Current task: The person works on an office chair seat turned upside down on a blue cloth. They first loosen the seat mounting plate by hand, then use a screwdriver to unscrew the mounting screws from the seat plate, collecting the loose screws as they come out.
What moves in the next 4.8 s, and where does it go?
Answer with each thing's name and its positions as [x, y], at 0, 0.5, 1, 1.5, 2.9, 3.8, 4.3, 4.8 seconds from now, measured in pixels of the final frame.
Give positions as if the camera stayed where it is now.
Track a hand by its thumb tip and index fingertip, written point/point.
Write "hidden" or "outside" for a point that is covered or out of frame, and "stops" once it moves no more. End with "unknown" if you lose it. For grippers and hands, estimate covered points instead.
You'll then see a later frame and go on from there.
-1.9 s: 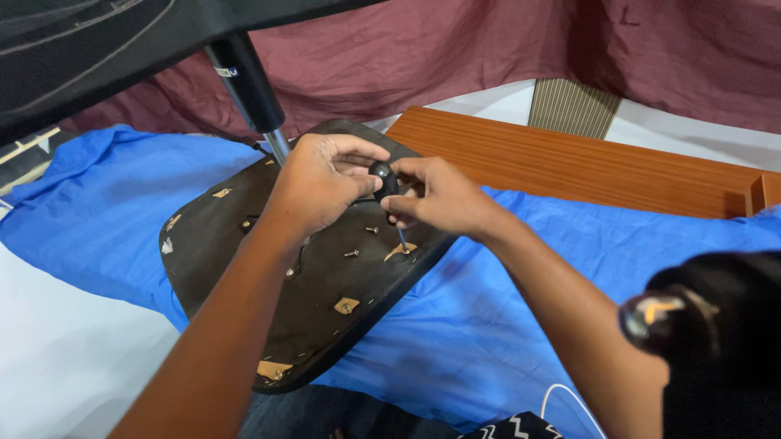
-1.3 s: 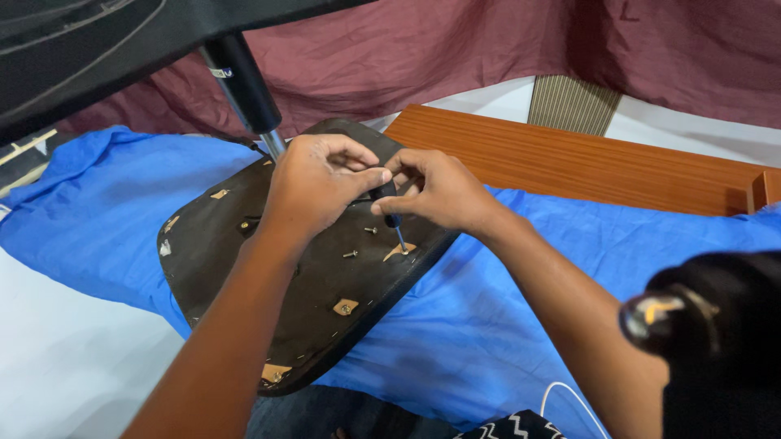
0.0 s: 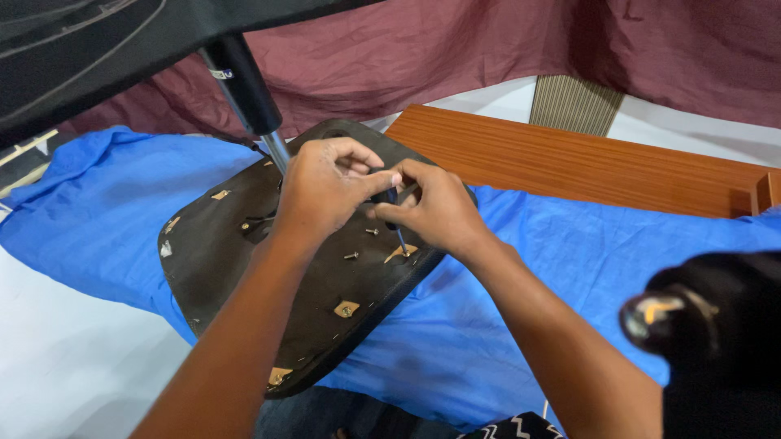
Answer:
left hand: [390, 185]/[377, 174] [381, 182]/[371, 171] [384, 182]/[382, 163] [383, 186]/[387, 163] [410, 215]/[400, 190] [412, 213]/[400, 184] [413, 209]/[399, 182] [407, 216]/[391, 187]
right hand: [377, 215]/[394, 193] [371, 217]/[395, 189] [376, 212]/[392, 182] [380, 219]/[385, 190] [376, 183]/[415, 175] [390, 179]/[423, 179] [383, 190]/[418, 173] [381, 203]/[385, 172]

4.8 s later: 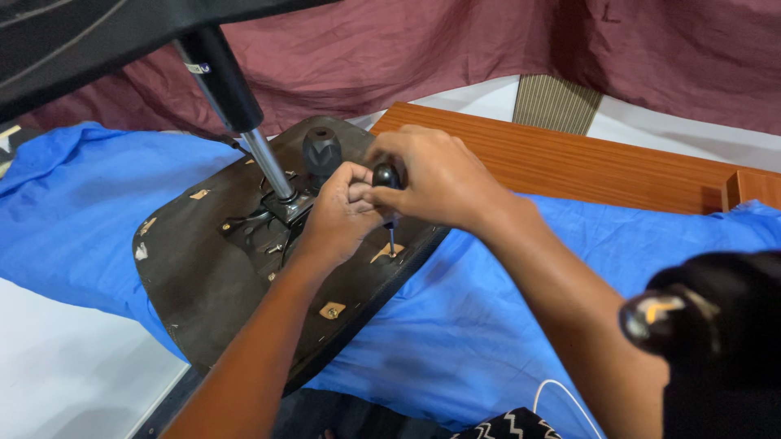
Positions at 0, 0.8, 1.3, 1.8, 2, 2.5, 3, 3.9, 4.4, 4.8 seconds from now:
left hand: [395, 211]/[379, 182] [398, 215]/[395, 195] [391, 215]/[386, 186] [389, 210]/[381, 183] [398, 216]/[392, 193] [393, 219]/[372, 191] [392, 211]/[376, 183] [393, 208]/[376, 179] [391, 212]/[372, 184] [392, 214]/[386, 186]
right hand: [369, 197]/[373, 166] [368, 185]/[403, 168] [373, 201]/[375, 170] [376, 188]/[377, 168] [378, 194]/[393, 171] [366, 199]/[365, 172] [379, 194]/[373, 174] [369, 189]/[376, 165] [370, 192]/[367, 176] [358, 194]/[389, 171]

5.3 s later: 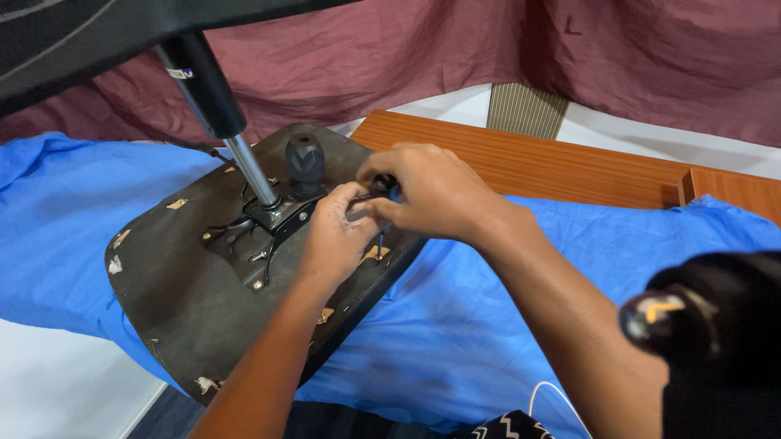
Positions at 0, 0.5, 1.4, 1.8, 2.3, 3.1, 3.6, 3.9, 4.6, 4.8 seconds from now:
left hand: [388, 217]/[380, 200] [386, 211]/[371, 186] [393, 214]/[384, 189] [390, 218]/[379, 186] [393, 217]/[384, 192] [400, 217]/[389, 186] [390, 213]/[379, 185] [395, 216]/[384, 184] [397, 215]/[373, 184] [390, 212]/[367, 183]
right hand: [369, 209]/[366, 182] [378, 196]/[370, 172] [362, 192]/[382, 175] [364, 192]/[397, 175] [364, 194]/[398, 184] [379, 197]/[389, 177] [376, 189]/[379, 163] [370, 195]/[383, 169] [373, 192]/[384, 174] [370, 189]/[404, 176]

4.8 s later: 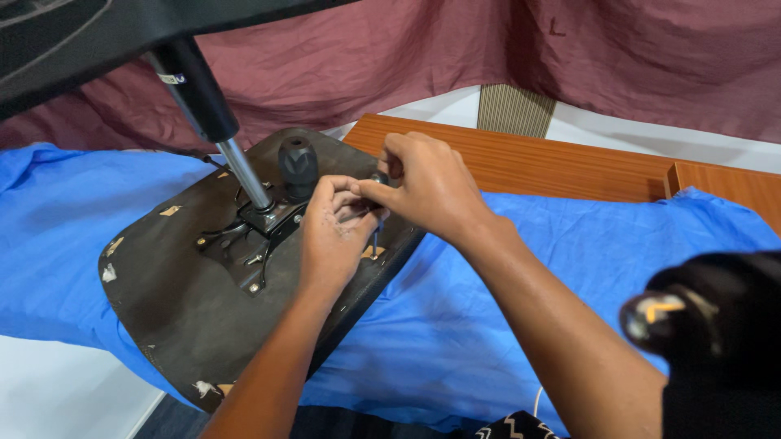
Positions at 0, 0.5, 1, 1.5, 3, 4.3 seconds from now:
left hand: [383, 212]/[360, 185] [381, 215]/[358, 183] [385, 214]/[369, 184] [384, 215]/[365, 180] [387, 217]/[366, 186] [397, 220]/[386, 199]
right hand: [363, 189]/[396, 176] [365, 207]/[381, 185] [367, 211]/[363, 182] [365, 205]/[371, 179] [374, 206]/[364, 181] [367, 188]/[414, 185]

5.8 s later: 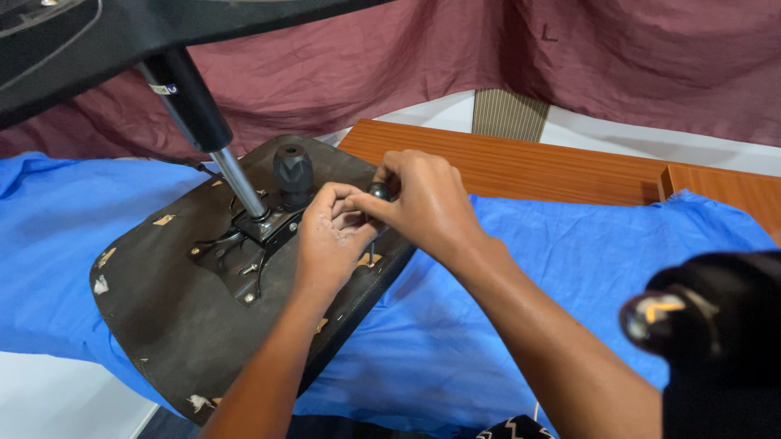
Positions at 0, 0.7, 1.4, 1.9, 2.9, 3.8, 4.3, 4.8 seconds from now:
right hand: [359, 201]/[391, 184] [375, 210]/[370, 186] [364, 198]/[375, 183] [361, 198]/[398, 187] [367, 210]/[380, 190] [365, 209]/[362, 189] [365, 205]/[371, 189] [371, 204]/[373, 186]

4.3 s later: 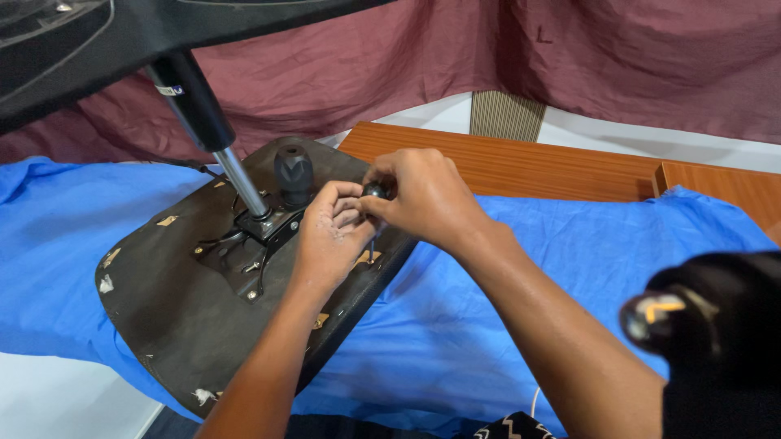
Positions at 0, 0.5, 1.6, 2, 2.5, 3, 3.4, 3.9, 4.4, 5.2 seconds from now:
left hand: [383, 219]/[367, 194] [388, 224]/[365, 192] [394, 219]/[374, 192] [391, 222]/[383, 193] [390, 220]/[384, 194] [386, 220]/[380, 188] [390, 215]/[373, 183] [383, 217]/[374, 188] [387, 216]/[360, 191] [387, 221]/[372, 191]
right hand: [363, 202]/[369, 187] [369, 202]/[371, 185] [370, 205]/[377, 181] [373, 204]/[383, 179] [376, 201]/[376, 184] [367, 201]/[374, 181] [364, 202]/[363, 176] [366, 201]/[367, 179] [367, 208]/[364, 185] [370, 202]/[380, 182]

